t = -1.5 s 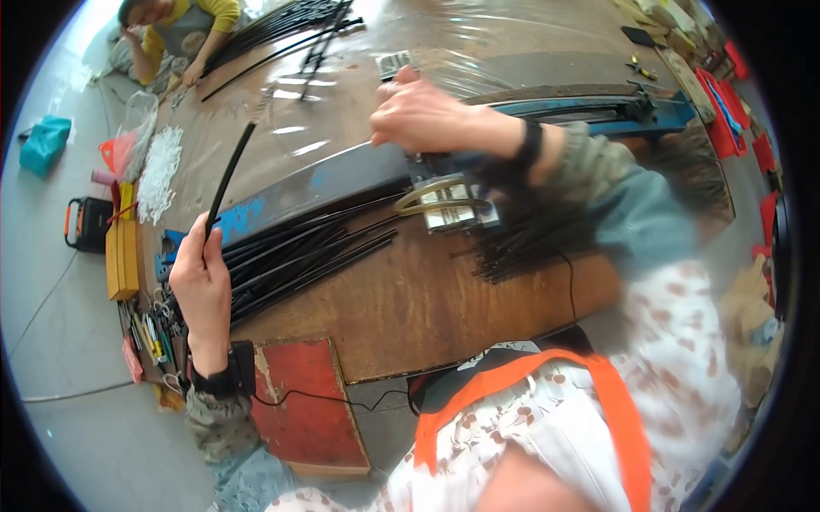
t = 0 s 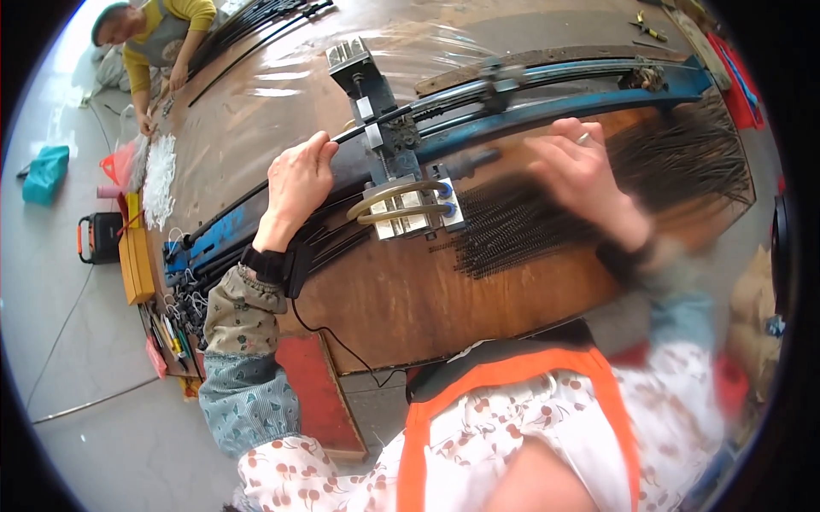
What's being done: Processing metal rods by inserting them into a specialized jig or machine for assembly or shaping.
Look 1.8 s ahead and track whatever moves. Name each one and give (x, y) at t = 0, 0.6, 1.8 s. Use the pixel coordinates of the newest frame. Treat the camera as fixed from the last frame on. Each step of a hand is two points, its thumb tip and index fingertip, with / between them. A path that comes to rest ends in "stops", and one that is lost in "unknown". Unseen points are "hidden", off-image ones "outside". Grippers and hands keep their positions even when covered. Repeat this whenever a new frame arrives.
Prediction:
black rod: (336, 141) (329, 125) (207, 181)
left hand: (332, 144)/(321, 152) (320, 135)/(308, 140) (237, 179)/(235, 170)
right hand: (537, 166)/(531, 142) (499, 183)/(489, 151) (507, 224)/(507, 219)

